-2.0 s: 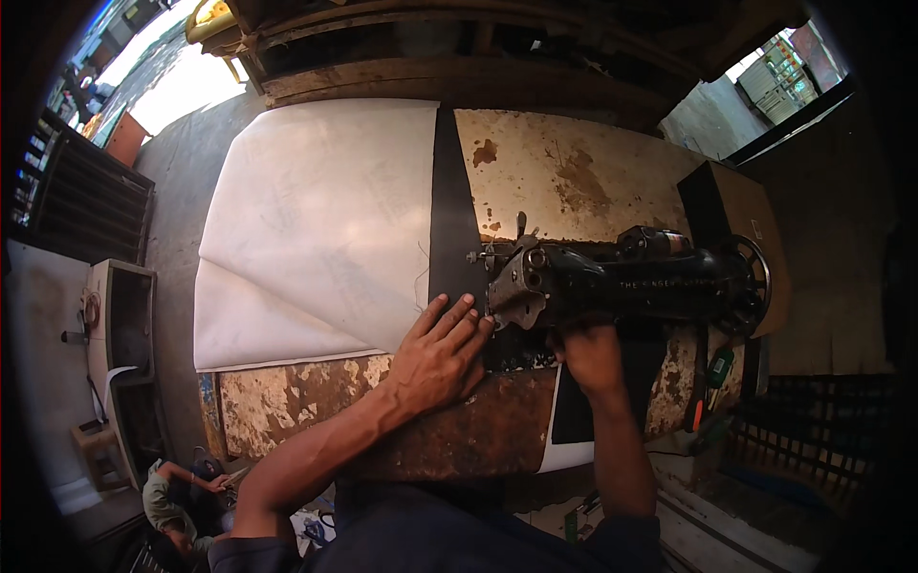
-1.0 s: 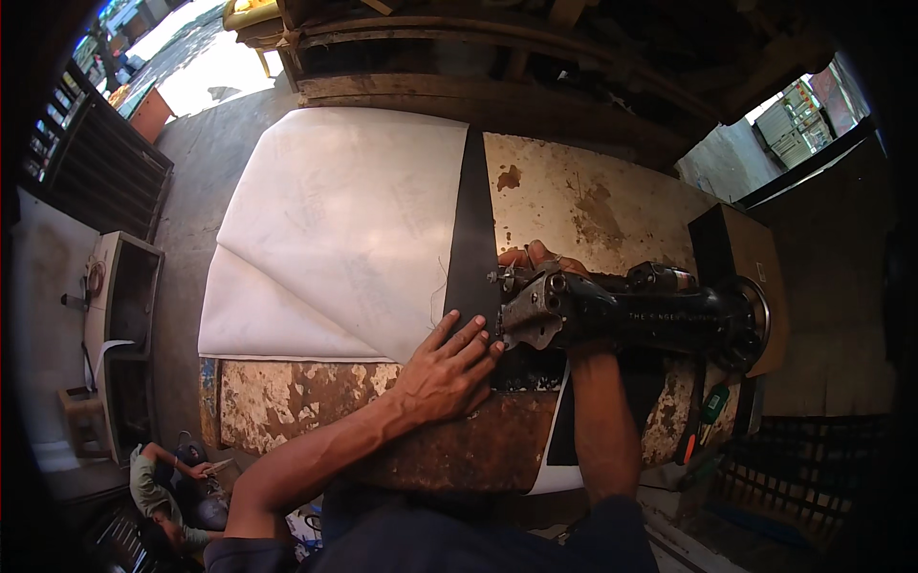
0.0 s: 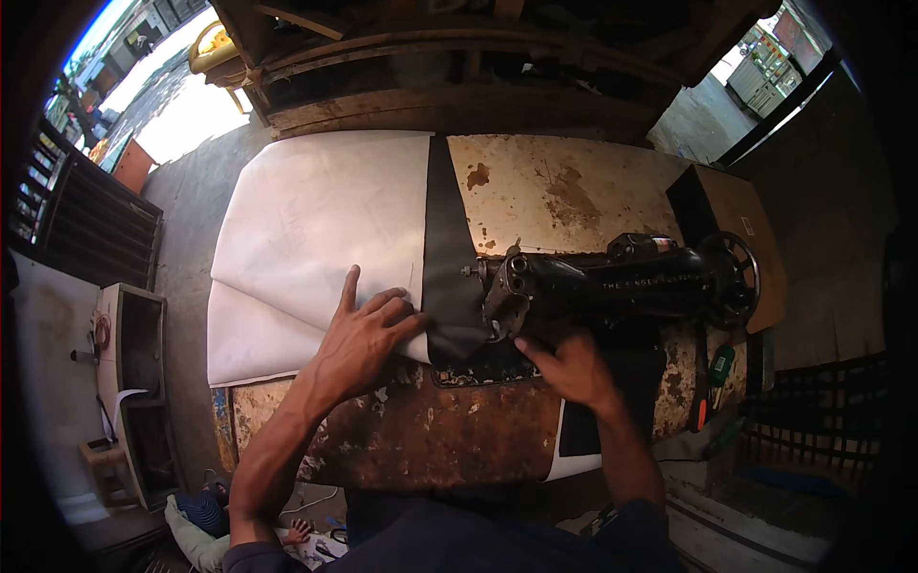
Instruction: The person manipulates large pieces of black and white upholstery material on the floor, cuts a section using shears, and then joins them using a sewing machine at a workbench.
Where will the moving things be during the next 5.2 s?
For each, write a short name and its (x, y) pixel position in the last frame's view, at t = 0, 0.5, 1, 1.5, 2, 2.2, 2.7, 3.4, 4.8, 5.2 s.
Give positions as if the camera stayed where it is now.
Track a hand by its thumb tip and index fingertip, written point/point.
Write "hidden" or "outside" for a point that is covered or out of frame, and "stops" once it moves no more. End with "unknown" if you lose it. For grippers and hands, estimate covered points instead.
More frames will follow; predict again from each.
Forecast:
left hand: (397, 345)/(427, 317) (438, 385)/(453, 368) (446, 388)/(484, 353) (442, 384)/(476, 334) (447, 372)/(478, 325) (446, 367)/(479, 320) (465, 361)/(478, 309) (466, 355)/(476, 305) outside (210, 485)/(198, 478)
right hand: (521, 352)/(516, 336) (504, 376)/(502, 359) (512, 379)/(497, 351) (506, 377)/(491, 348) (505, 372)/(492, 346) (510, 366)/(500, 345) (575, 224)/(500, 239) (755, 250)/(757, 268) (297, 471)/(265, 447) (272, 459)/(242, 421)

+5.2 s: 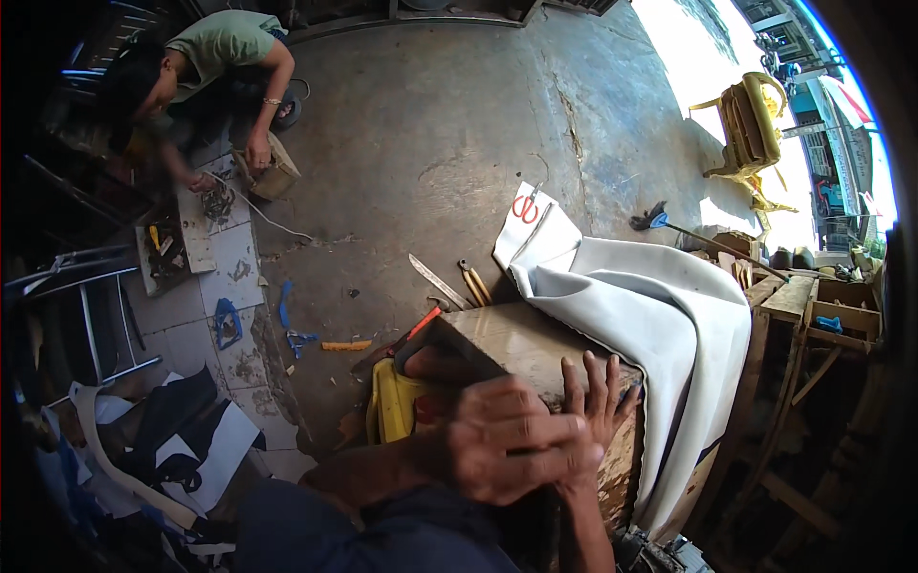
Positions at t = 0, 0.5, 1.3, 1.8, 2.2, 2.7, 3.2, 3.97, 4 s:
orange-handled shears: (526, 206) (526, 206) (526, 206) (496, 196) (625, 161) (661, 547) outside outside outside
left hand: (545, 429)/(577, 433) (498, 240)/(504, 236) (476, 244)/(480, 239) (474, 219)/(474, 218) (499, 210)/(514, 196) (632, 508)/(638, 513) outside outside outside/(709, 570)
right hand: (521, 412)/(570, 367) (563, 424)/(566, 420) (555, 431)/(552, 430) (552, 414)/(547, 416) (544, 368)/(565, 348) (632, 550)/(636, 523) outside outside/(571, 571) outside

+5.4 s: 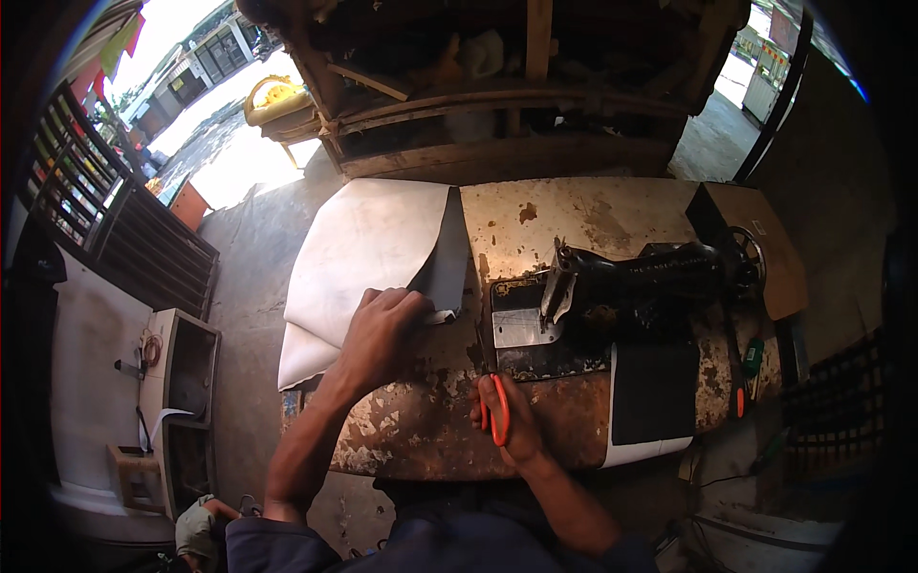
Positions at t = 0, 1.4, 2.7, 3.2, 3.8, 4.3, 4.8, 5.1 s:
large black and white upholstery sheet: (373, 265) (383, 289) (380, 282) (381, 264) (382, 259) (374, 273) (377, 268) (373, 275)
orange-handled shears: (493, 384) (485, 457) (512, 446) (497, 429) (487, 377) (537, 399) (481, 406) (484, 392)
left hand: (423, 330)/(424, 315) (449, 391)/(442, 376) (479, 352)/(484, 340) (496, 315)/(486, 320) (526, 314)/(519, 313) (473, 328)/(473, 317) (451, 325)/(451, 322) (445, 337)/(452, 329)
right hand: (484, 380)/(472, 388) (497, 434)/(468, 454) (500, 442)/(495, 441) (478, 433)/(487, 428) (466, 376)/(485, 380) (532, 389)/(522, 404) (501, 389)/(456, 411) (507, 371)/(458, 392)

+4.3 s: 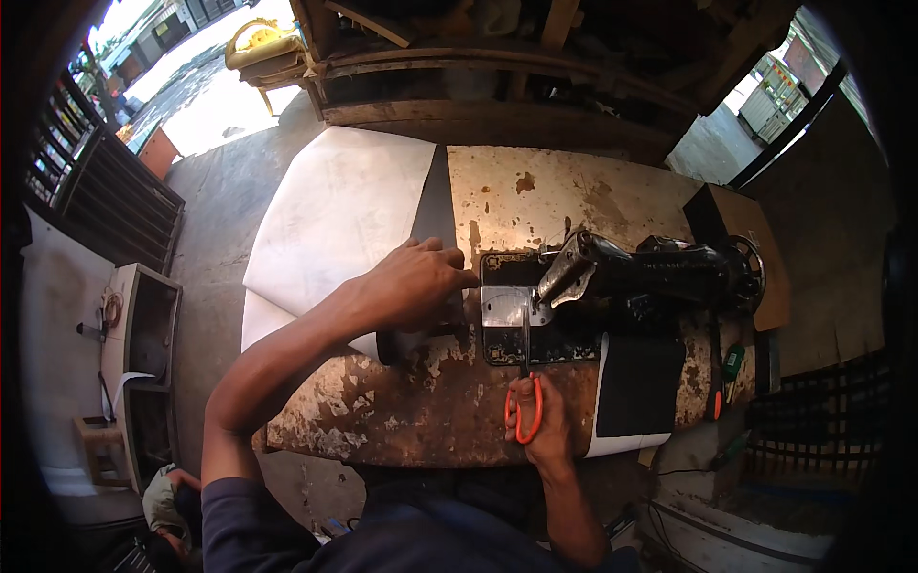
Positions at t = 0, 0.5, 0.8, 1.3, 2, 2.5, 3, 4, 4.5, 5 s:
large black and white upholstery sheet: (351, 229) (353, 225) (348, 233) (349, 245) (353, 242) (352, 248) (360, 280) (351, 283) (347, 279) (339, 188)
orange-handled shears: (525, 384) (468, 389) (473, 373) (502, 371) (508, 399) (560, 370) (618, 349) (617, 340) stops
left hand: (465, 303)/(466, 290) (441, 297)/(440, 294) (436, 311)/(444, 303) (418, 342)/(423, 325) (419, 339)/(416, 322) (382, 361)/(379, 340) (372, 416)/(384, 403) (456, 271)/(424, 238) (289, 48)/(299, 60) outside
right hand: (524, 375)/(508, 387) (494, 374)/(439, 391) (503, 356)/(443, 371) (534, 363)/(480, 372) (523, 400)/(487, 400) (544, 380)/(566, 377) (617, 342)/(635, 342) (394, 431)/(393, 381) (400, 412)/(388, 369) (412, 324)/(412, 297)

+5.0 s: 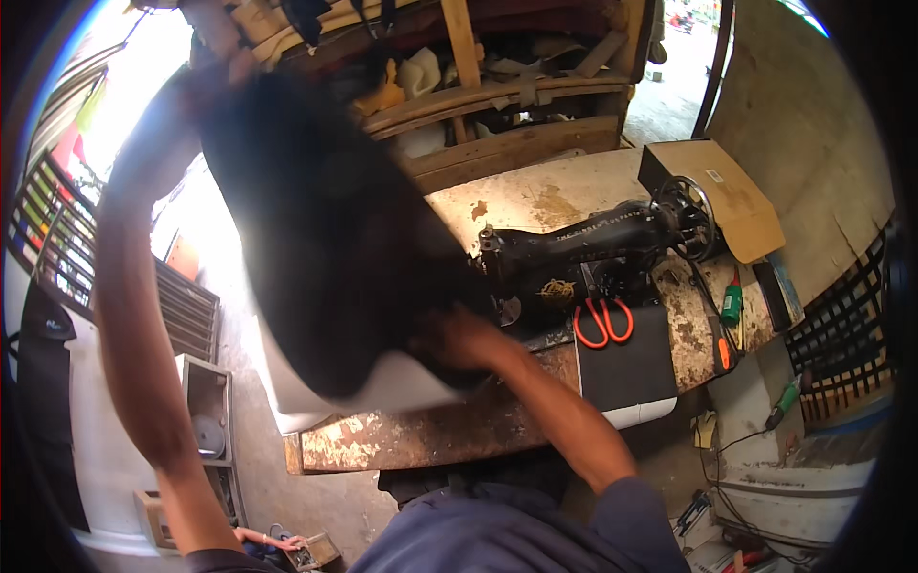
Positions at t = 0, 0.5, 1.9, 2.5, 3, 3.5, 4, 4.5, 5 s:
large black and white upholstery sheet: (337, 251) (393, 316) (377, 287) stops
small black and white upholstery panel: (627, 365) (627, 365) (627, 418) (411, 403) (388, 440) (394, 431) (389, 466) (397, 446) (395, 441)
left hand: (239, 84)/(258, 82) (477, 416)/(500, 397) (616, 428)/(631, 357) (332, 382)/(339, 368) (340, 432)/(341, 388) (321, 436)/(326, 393) (314, 468)/(310, 405) (312, 437)/(320, 380) (311, 424)/(322, 367)
right hand: (417, 348)/(418, 327) (458, 459)/(458, 440) (642, 378)/(661, 360) (489, 359)/(495, 349) (331, 401)/(312, 393) (400, 386)/(407, 370) (319, 414)/(309, 397) (359, 359)/(350, 349) (423, 284)/(434, 278)

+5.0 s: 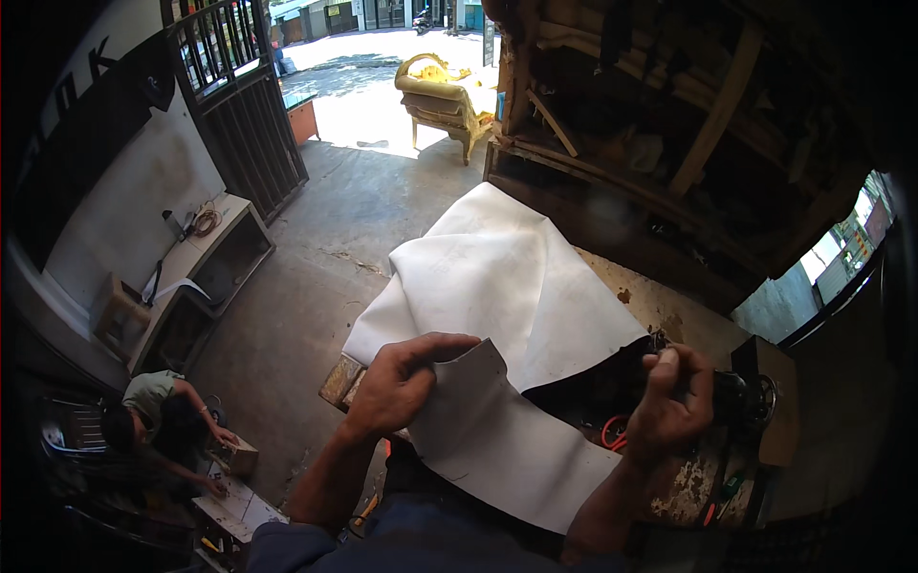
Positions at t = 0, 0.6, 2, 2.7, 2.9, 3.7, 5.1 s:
small black and white upholstery panel: (502, 444) (510, 399) (512, 419) (486, 389) (484, 388) (469, 375) (454, 372)
left hand: (421, 385)/(476, 346) (434, 343)/(444, 334) (525, 384)/(527, 380) (517, 441)/(541, 427) (514, 444)/(536, 428) (496, 449)/(529, 426) (525, 437)/(529, 420)
right hand: (641, 350)/(645, 351) (552, 340)/(552, 331) (521, 472)/(536, 454) (532, 467)/(544, 453) (537, 469)/(553, 456) (496, 463)/(518, 437) (544, 424)/(553, 416)

